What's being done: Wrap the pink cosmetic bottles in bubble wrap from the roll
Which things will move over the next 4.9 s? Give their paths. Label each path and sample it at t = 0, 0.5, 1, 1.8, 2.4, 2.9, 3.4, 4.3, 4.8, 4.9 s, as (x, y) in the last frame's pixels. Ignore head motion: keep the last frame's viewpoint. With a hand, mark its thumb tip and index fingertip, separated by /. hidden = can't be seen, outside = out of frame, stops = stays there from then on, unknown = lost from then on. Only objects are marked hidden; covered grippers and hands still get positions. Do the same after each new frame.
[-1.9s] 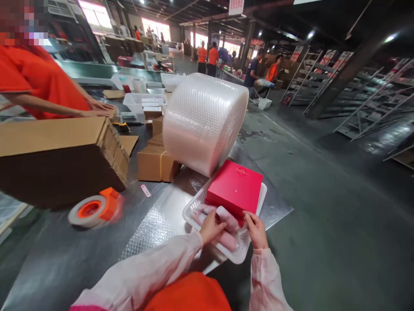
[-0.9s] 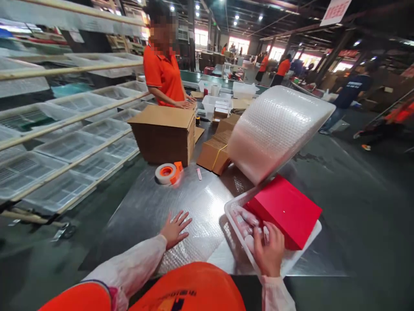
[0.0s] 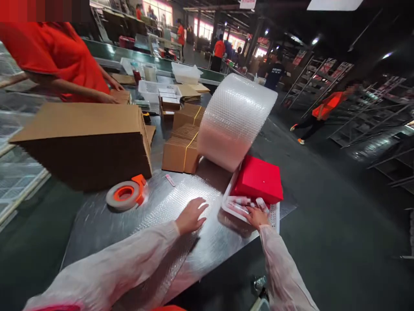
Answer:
short pink cosmetic bottle: hidden (249, 201) (168, 197) (154, 243) (151, 246) (152, 213) (155, 251) (149, 259) (150, 266) (151, 264)
long pink cosmetic bottle: hidden hidden (197, 223) (141, 261) (139, 261) (136, 264) (141, 266) (136, 274) (137, 283) (140, 279)
bubble wrap sheet: (173, 220) (173, 220) (173, 220) (160, 242) (155, 249) (147, 241) (147, 241) (155, 243) stops
left hand: (205, 218)/(210, 206) (249, 210)/(247, 201) (165, 205)/(170, 198) (143, 252)/(159, 236) (130, 263)/(154, 233) (149, 214)/(163, 205) (146, 257)/(161, 249) (123, 277)/(157, 252) (125, 286)/(159, 259) (128, 283)/(159, 257)

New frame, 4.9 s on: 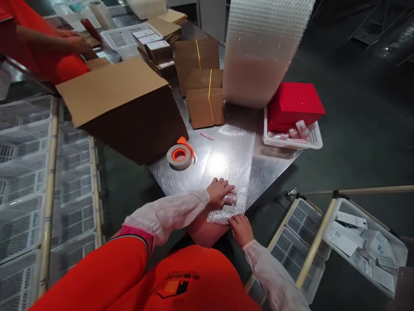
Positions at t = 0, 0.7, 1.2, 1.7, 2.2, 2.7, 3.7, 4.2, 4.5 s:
bubble wrap sheet: (230, 176) (229, 186) (230, 184) (228, 181) (231, 179) (234, 174) (225, 195) (227, 176) (219, 172)
large bubble wrap roll: (263, 46) (263, 46) (263, 46) (263, 46) (263, 46) (263, 46) (270, 29) (267, 28) (267, 28)
left hand: (223, 204)/(233, 187) (220, 198)/(222, 184) (224, 183)/(227, 183) (227, 191)/(228, 182) (224, 187)/(225, 182) (231, 174)/(230, 170) (218, 205)/(224, 194) (222, 174)/(225, 173) (220, 155)/(220, 156)
right hand: (232, 223)/(226, 221) (238, 192)/(235, 191) (239, 185)/(235, 183) (229, 197)/(227, 183) (231, 191)/(230, 182) (236, 176)/(233, 171) (228, 208)/(226, 194) (234, 174)/(231, 175) (235, 174)/(231, 174)

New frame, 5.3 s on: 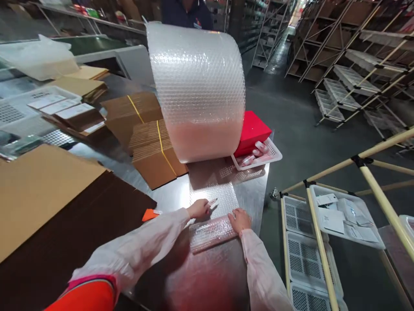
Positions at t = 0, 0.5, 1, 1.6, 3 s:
small pink box cutter: (211, 204) (232, 201) (189, 202) (193, 190) (193, 190)
left hand: (209, 205)/(207, 214) (229, 204)/(228, 202) (190, 198)/(190, 200) (211, 210)/(212, 209) (194, 227)/(189, 215)
right hand: (229, 214)/(231, 211) (229, 213)/(233, 207) (228, 212)/(232, 207) (222, 223)/(223, 220) (222, 245)/(217, 225)

